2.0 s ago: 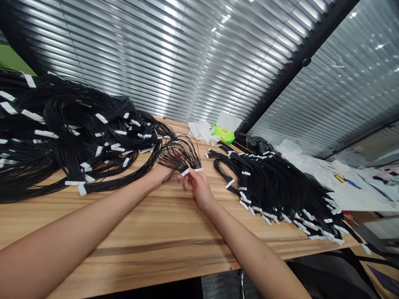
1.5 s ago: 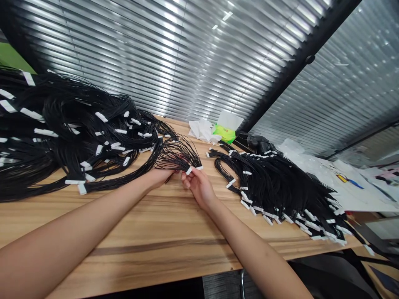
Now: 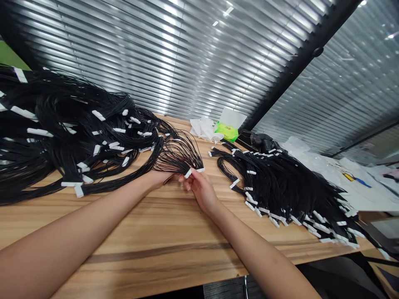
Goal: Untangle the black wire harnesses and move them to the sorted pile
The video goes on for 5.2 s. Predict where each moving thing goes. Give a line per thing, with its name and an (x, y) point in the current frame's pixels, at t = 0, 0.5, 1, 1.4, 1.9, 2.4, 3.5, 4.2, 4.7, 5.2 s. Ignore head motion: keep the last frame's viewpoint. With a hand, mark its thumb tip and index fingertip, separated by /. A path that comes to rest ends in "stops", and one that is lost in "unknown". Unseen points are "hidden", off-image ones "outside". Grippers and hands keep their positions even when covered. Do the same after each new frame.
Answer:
black wire harness with white connectors: (181, 154) (182, 155) (194, 150) (204, 146) (204, 148) (203, 149) (203, 146) (189, 148) (188, 148) (181, 152)
right hand: (192, 167)/(185, 175) (191, 168)/(184, 180) (199, 164)/(195, 181) (208, 162)/(202, 177) (208, 161)/(203, 177) (207, 161)/(202, 175) (217, 155)/(217, 157) (199, 165)/(197, 173) (199, 165)/(198, 175) (199, 167)/(200, 180)

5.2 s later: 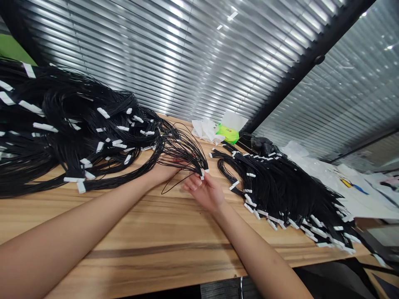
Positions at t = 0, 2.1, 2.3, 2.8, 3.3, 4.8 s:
black wire harness with white connectors: (184, 152) (194, 149) (203, 147) (203, 149) (204, 147) (189, 153)
right hand: (201, 167)/(201, 180) (201, 162)/(194, 169) (207, 160)/(199, 169) (206, 161)/(201, 173) (212, 161)/(205, 170) (205, 166)/(204, 177)

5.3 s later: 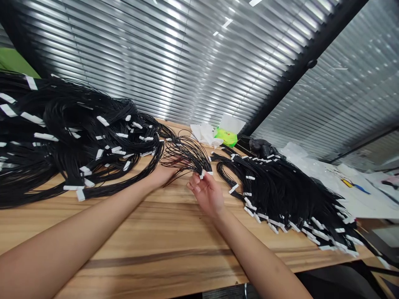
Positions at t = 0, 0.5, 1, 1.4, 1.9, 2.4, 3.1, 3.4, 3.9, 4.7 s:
black wire harness with white connectors: (188, 155) (183, 159) (185, 160) (205, 152) (203, 153) (201, 155) (202, 154) (207, 153) (194, 154) (184, 159)
right hand: (202, 170)/(201, 178) (193, 175)/(189, 185) (195, 175)/(187, 184) (208, 166)/(201, 178) (207, 167)/(202, 180) (206, 167)/(201, 180) (209, 163)/(203, 169) (213, 163)/(210, 167) (199, 173)/(196, 183) (194, 175)/(191, 183)

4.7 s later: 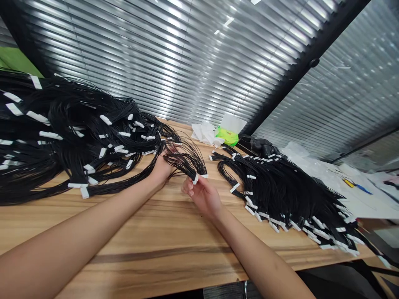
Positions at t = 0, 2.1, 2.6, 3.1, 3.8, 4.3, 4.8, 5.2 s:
black wire harness with white connectors: (186, 158) (192, 156) (206, 151) (205, 152) (206, 152) (198, 153) (192, 154) (188, 158)
left hand: (184, 156)/(180, 147) (189, 159)/(187, 157) (191, 162)/(193, 159) (191, 164)/(195, 163) (188, 163)/(184, 169) (185, 152)/(189, 157) (181, 151)/(178, 146) (184, 153)/(189, 147)
right hand: (196, 173)/(193, 181) (200, 169)/(194, 178) (210, 165)/(203, 176) (208, 167)/(204, 180) (213, 163)/(207, 167) (204, 168)/(200, 176) (200, 170)/(197, 178) (200, 171)/(198, 183)

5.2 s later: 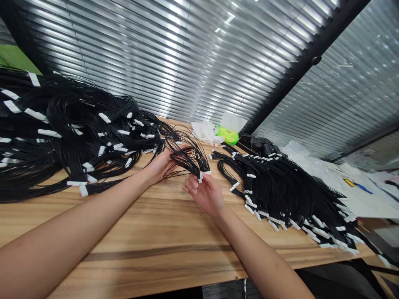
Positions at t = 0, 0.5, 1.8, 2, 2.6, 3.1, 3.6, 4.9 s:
black wire harness with white connectors: (188, 156) (182, 157) (184, 158) (183, 160) (182, 160) (200, 150) (207, 152) (205, 152)
left hand: (183, 152)/(188, 146) (177, 149)/(184, 148) (187, 156)/(186, 156) (190, 159)/(187, 164) (190, 160)/(192, 160) (190, 160)/(188, 154) (190, 162)/(192, 157) (190, 162)/(183, 165)
right hand: (199, 169)/(198, 181) (196, 175)/(195, 189) (195, 171)/(192, 179) (195, 172)/(191, 181) (194, 173)/(188, 183) (204, 167)/(199, 180) (211, 165)/(205, 178) (213, 165)/(206, 173)

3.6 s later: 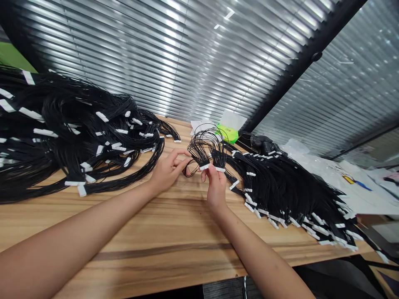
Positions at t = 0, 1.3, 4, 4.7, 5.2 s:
black wire harness with white connectors: (206, 150) (205, 151) (182, 160) (202, 151) (204, 151)
left hand: (189, 161)/(191, 156) (189, 161)/(183, 164) unknown
right hand: (210, 164)/(205, 177) (212, 163)/(206, 171) (192, 174)/(187, 183) (207, 166)/(202, 180) (208, 166)/(202, 179)

